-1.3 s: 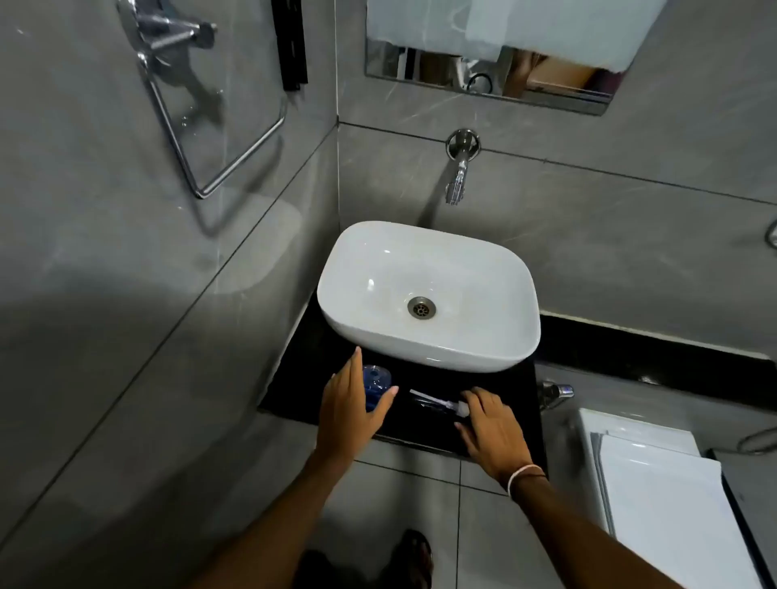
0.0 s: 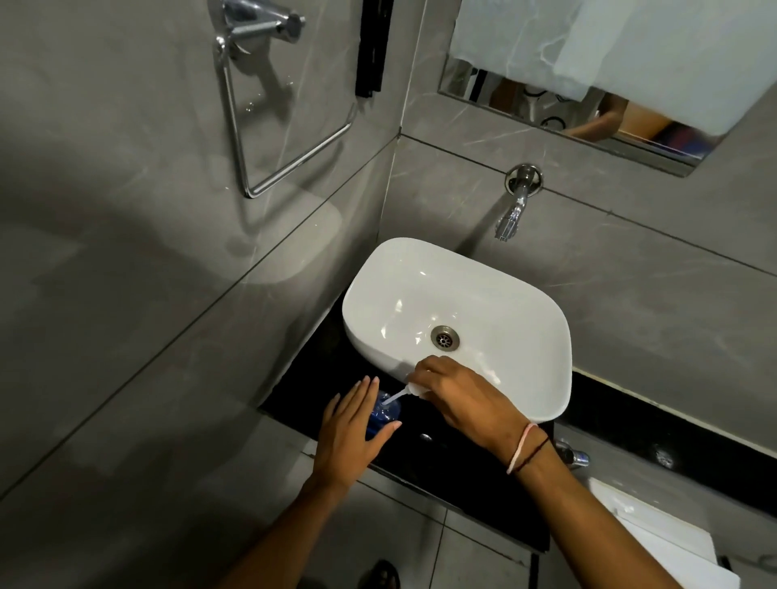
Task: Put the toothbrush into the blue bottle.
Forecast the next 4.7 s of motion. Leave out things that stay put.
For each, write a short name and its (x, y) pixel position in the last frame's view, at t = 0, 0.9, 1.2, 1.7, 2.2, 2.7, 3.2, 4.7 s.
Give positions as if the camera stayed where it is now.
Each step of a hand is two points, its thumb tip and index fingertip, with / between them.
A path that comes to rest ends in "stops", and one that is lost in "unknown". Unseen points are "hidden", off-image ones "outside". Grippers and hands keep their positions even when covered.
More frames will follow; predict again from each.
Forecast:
white pump dispenser top with tube: (410, 390) (388, 398) stops
right hand: (422, 389)/(401, 372) (387, 418)/(386, 377) (380, 416)/(386, 388) (378, 413)/(391, 391) (380, 412)/(392, 394) (376, 413)/(381, 385) (384, 414)/(387, 386) (375, 405)/(376, 388)

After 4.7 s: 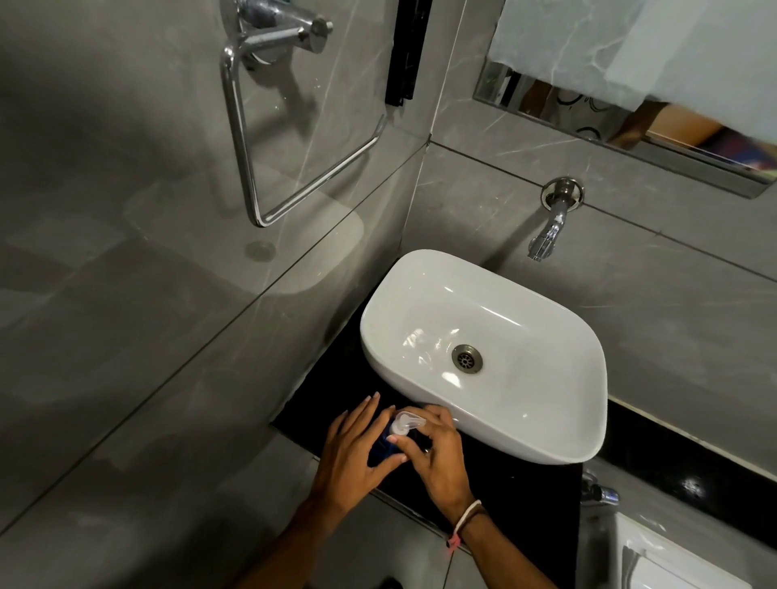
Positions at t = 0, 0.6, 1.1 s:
right hand: (390, 434)/(391, 415) (398, 439)/(403, 392) (406, 443)/(405, 427)

